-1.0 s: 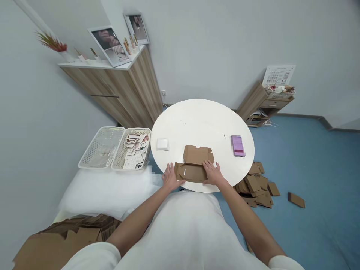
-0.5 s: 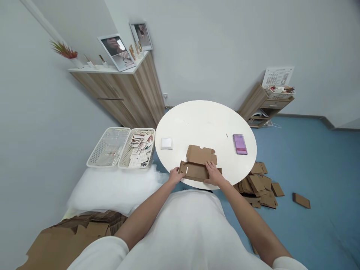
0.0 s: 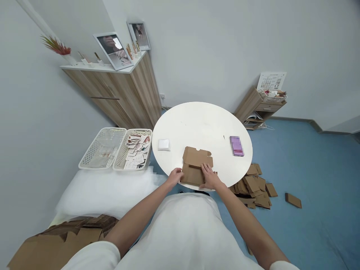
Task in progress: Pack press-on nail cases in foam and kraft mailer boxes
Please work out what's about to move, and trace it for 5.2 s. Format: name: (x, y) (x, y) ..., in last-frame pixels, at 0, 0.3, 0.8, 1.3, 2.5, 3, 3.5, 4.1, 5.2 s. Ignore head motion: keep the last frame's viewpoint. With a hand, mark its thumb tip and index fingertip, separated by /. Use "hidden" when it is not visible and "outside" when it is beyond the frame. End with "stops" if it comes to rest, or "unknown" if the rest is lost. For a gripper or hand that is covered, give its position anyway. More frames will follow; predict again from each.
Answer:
kraft cardboard mailer box: (196, 167) (196, 166) (196, 168) (201, 162) (203, 156) (205, 155) (207, 149) stops
left hand: (182, 173)/(183, 171) (184, 175)/(183, 172) (182, 177)/(181, 176) (197, 182)/(192, 161) (205, 175)/(194, 156) (202, 171)/(192, 164) (203, 168)/(196, 160) (178, 162)/(172, 158) (168, 151)/(167, 150)
right hand: (201, 188)/(201, 164) (199, 189)/(200, 165) (200, 192)/(201, 168) (209, 183)/(206, 160) (216, 164)/(215, 162) (218, 166)/(219, 163) (219, 165)/(219, 159) (206, 161)/(205, 156) (176, 150)/(178, 148)

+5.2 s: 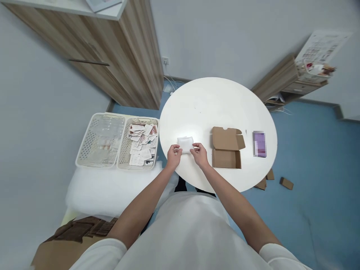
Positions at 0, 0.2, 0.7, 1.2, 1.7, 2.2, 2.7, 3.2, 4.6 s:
kraft cardboard mailer box: (227, 149) (227, 149) (227, 149) (227, 149) (227, 149) (230, 145) (229, 149) (231, 157) (220, 163)
white foam-wrapped nail case: (185, 145) (204, 149) (242, 159) (248, 161) (267, 165) (267, 165) (267, 165) (267, 165) hidden
left hand: (182, 149)/(180, 147) (196, 153)/(194, 150) (227, 166)/(226, 158) (229, 169)/(226, 163) (212, 140)/(210, 141) (213, 140)/(215, 141) (214, 142)/(215, 143) (214, 150)/(217, 150) (210, 166)/(208, 157)
right hand: (192, 150)/(193, 146) (208, 155)/(209, 151) (235, 163)/(234, 159) (231, 164)/(229, 160) (251, 144)/(242, 145) (257, 142)/(242, 139) (251, 144)/(240, 142) (257, 151)/(241, 150) (239, 167)/(234, 158)

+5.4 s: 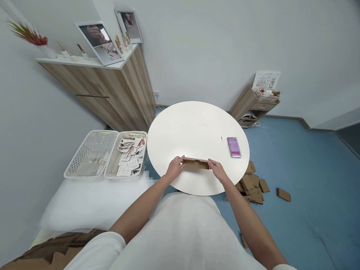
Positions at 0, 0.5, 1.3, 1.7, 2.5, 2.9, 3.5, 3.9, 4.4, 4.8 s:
kraft cardboard mailer box: (196, 163) (196, 162) (201, 170) (209, 170) (281, 182) (285, 179) hidden hidden hidden hidden
left hand: (186, 165)/(187, 157) (185, 163)/(185, 156) (193, 172)/(189, 164) (203, 172)/(198, 163) (275, 181)/(271, 168) (272, 183)/(270, 177) (217, 174)/(214, 169) (166, 191)/(163, 184) (133, 187)/(130, 181) (130, 169)/(126, 165)
right hand: (209, 162)/(207, 160) (208, 165)/(208, 159) (211, 174)/(215, 169) (220, 174)/(221, 169) (291, 193)/(293, 193) (281, 191)/(283, 189) (233, 169)/(229, 168) (182, 178)/(180, 175) (150, 168)/(147, 165) (136, 163)/(134, 159)

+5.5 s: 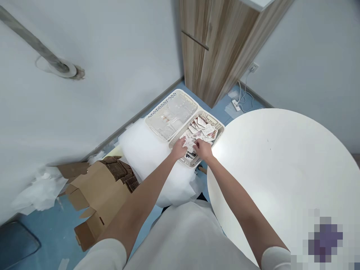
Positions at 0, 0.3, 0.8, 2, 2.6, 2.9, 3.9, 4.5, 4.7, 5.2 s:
card of purple press-on nails: (190, 144) (190, 149) (178, 182) (265, 242) (272, 230) (258, 216) (219, 181) (220, 171) stops
left hand: (185, 148)/(184, 136) (188, 154)/(184, 144) (176, 193)/(181, 191) (255, 247)/(265, 223) (264, 236)/(268, 213) (252, 223)/(256, 204) (213, 185)/(216, 172) (213, 176)/(217, 163) (213, 176)/(217, 163) (215, 187)/(213, 170)
right hand: (195, 146)/(195, 145) (197, 151)/(197, 150) (179, 197)/(176, 192) (280, 252)/(276, 238) (275, 246)/(284, 227) (259, 226)/(266, 212) (219, 190)/(228, 182) (219, 181)/(229, 173) (218, 181)/(228, 173) (220, 193)/(227, 181)

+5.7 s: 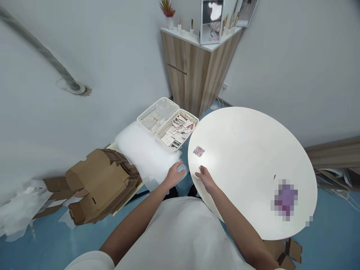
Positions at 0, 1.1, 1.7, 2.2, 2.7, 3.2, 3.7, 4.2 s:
clear hinged plastic case: hidden hidden hidden (156, 112) (159, 141) (185, 175) (227, 196) (240, 203)
left hand: (184, 170)/(183, 163) (149, 154)/(151, 148) (156, 115)/(154, 108) (154, 112)/(153, 103) (153, 140)/(158, 136) (181, 176)/(187, 165) (217, 206)/(228, 183) (233, 211)/(239, 189)
right hand: (196, 173)/(200, 166) (163, 150)/(166, 145) (162, 114)/(164, 108) (158, 111)/(159, 110) (163, 138)/(165, 138) (189, 180)/(196, 171) (237, 203)/(240, 196) (240, 218)/(245, 203)

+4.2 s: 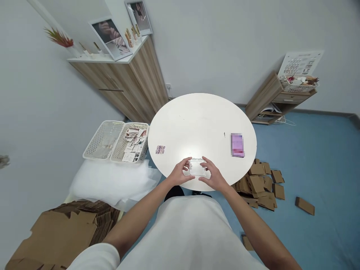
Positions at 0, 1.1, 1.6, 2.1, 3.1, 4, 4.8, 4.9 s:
card of purple press-on nails: (160, 149) (160, 149) (160, 149) (160, 149) (160, 149) (161, 150) (181, 158) (190, 160)
clear hinged plastic case: (197, 167) (204, 159) (203, 155) (200, 158) (198, 153) stops
left hand: (195, 176)/(193, 157) (199, 168)/(198, 151) (199, 171)/(197, 158) (196, 170)/(194, 160) (195, 171)/(194, 159) (158, 155)/(159, 146) (176, 163)/(178, 151) (186, 166)/(188, 154)
right hand: (200, 178)/(200, 164) (206, 171)/(208, 159) (209, 151)/(206, 152) (204, 168)/(206, 161) (204, 167)/(208, 159) (163, 154)/(164, 146) (183, 163)/(184, 150) (193, 167)/(194, 154)

